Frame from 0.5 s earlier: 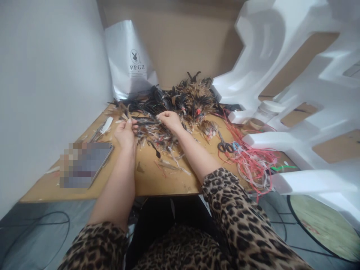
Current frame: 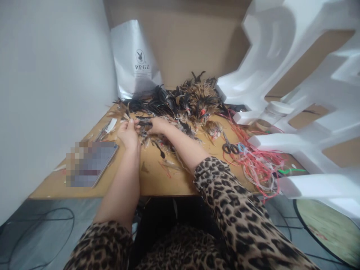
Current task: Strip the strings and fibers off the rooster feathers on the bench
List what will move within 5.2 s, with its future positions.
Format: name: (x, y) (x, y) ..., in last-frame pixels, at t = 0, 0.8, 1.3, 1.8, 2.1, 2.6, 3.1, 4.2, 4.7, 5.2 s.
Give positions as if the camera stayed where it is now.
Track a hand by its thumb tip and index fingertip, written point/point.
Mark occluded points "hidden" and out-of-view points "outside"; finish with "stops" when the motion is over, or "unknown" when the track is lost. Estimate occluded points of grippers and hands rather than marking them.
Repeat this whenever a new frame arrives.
small bunch of brown and black rooster feathers: (124, 111) (136, 113) (137, 113) (139, 112) (146, 114) (149, 115) (150, 116) (149, 114) (152, 115) (152, 116)
left hand: (132, 119)/(135, 123) (144, 121)/(144, 125) (147, 120)/(146, 124) (149, 120)/(147, 124) (154, 123)/(153, 124) (158, 124)/(157, 124) (160, 126)/(158, 126) stops
right hand: (148, 133)/(150, 126) (174, 124)/(172, 121) (163, 130)/(164, 132) (162, 130)/(162, 132) (169, 122)/(168, 124) (164, 128)/(164, 129) (163, 128)/(162, 128) (165, 125)/(165, 126) (163, 127)/(164, 128) (166, 123)/(168, 124)

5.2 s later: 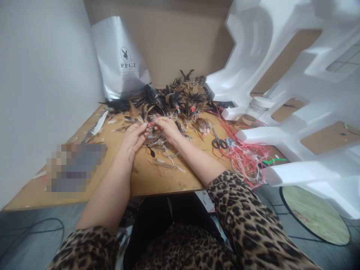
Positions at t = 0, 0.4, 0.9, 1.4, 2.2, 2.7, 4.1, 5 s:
small bunch of brown and black rooster feathers: (138, 115) (139, 115) (138, 114) (140, 115) (138, 114) (142, 117) (130, 113) (145, 125)
left hand: (148, 125)/(147, 125) (148, 125)/(146, 125) (148, 124)/(145, 124) (149, 125)/(147, 125) (146, 125)/(146, 124) (148, 128)/(146, 130) (139, 123)/(136, 126) (152, 140)/(149, 140)
right hand: (154, 121)/(156, 123) (151, 122)/(151, 123) (152, 122)/(153, 124) (154, 122)/(155, 124) (155, 118)/(157, 120) (153, 120)/(155, 123) (165, 127)/(164, 127) (159, 131)/(161, 132)

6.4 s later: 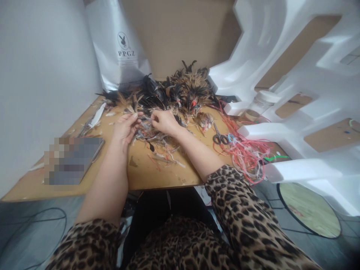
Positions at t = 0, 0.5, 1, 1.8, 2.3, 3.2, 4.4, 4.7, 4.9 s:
small bunch of brown and black rooster feathers: (130, 104) (132, 105) (140, 111) (138, 108) (139, 110) (128, 105) (130, 104) (132, 106) (138, 110)
left hand: (139, 115)/(137, 116) (141, 115)/(140, 116) (148, 120)/(147, 121) (145, 117)/(144, 119) (149, 121)/(147, 121) (139, 114)/(138, 117) (142, 115)/(141, 115) (142, 116)/(141, 116) (146, 118)/(144, 119)
right hand: (154, 121)/(152, 122) (151, 121)/(149, 119) (153, 117)/(152, 119) (146, 115)/(149, 118) (146, 116)/(149, 119) (151, 123)/(150, 124) (144, 111)/(150, 119) (149, 112)/(152, 115) (149, 113)/(151, 117)

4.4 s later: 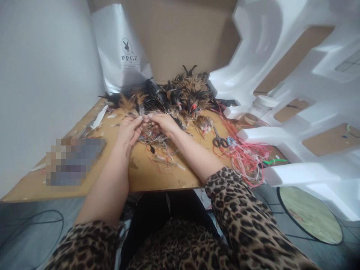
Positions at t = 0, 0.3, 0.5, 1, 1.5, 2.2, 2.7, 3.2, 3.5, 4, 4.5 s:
small bunch of brown and black rooster feathers: (133, 106) (134, 108) (140, 112) (142, 112) (130, 107) (129, 107) (130, 107) (121, 106) (119, 106) (123, 107) (138, 113)
left hand: (144, 117)/(143, 118) (144, 118)/(143, 118) (147, 121)/(145, 122) (152, 125)/(151, 126) (140, 116)/(139, 119) (139, 115)/(137, 119) (139, 116)/(137, 118) (129, 114)/(129, 116) (127, 113)/(128, 116) (131, 114)/(130, 117) (145, 124)/(144, 124)
right hand: (146, 114)/(151, 121) (150, 114)/(153, 118) (150, 116)/(153, 120) (150, 118)/(152, 122) (154, 128)/(156, 130) (158, 121)/(158, 122) (154, 130)/(155, 131) (153, 131)/(155, 133) (140, 134)/(141, 131) (153, 117)/(155, 119) (159, 114)/(161, 115)

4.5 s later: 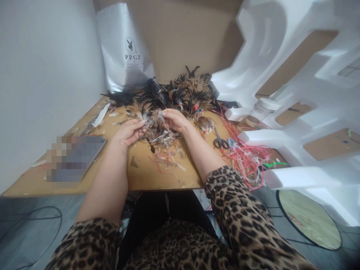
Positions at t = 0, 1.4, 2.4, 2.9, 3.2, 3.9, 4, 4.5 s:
small bunch of brown and black rooster feathers: (140, 112) (141, 110) (143, 110) (145, 111) (146, 110) (143, 113) (144, 115) (149, 116)
left hand: (147, 123)/(145, 123) (147, 119)/(147, 119) (152, 123)/(152, 123) (153, 124)/(154, 125) (154, 125)/(155, 125) (152, 121)/(153, 121) (155, 122)/(155, 122) (159, 124)/(158, 126)
right hand: (161, 114)/(163, 115) (151, 114)/(152, 116) (149, 117)/(151, 119) (148, 118)/(153, 121) (148, 118)/(155, 122) (154, 125)/(152, 120) (156, 127)/(154, 121) (158, 128)/(159, 125)

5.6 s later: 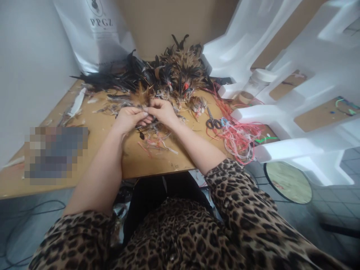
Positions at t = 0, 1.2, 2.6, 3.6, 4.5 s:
small bunch of brown and black rooster feathers: (138, 100) (138, 101) (139, 109) (145, 102) (136, 112)
right hand: (144, 107)/(151, 112) (158, 109)/(160, 111) (158, 110)/(157, 113) (155, 111)/(158, 113) (158, 116)/(159, 118)

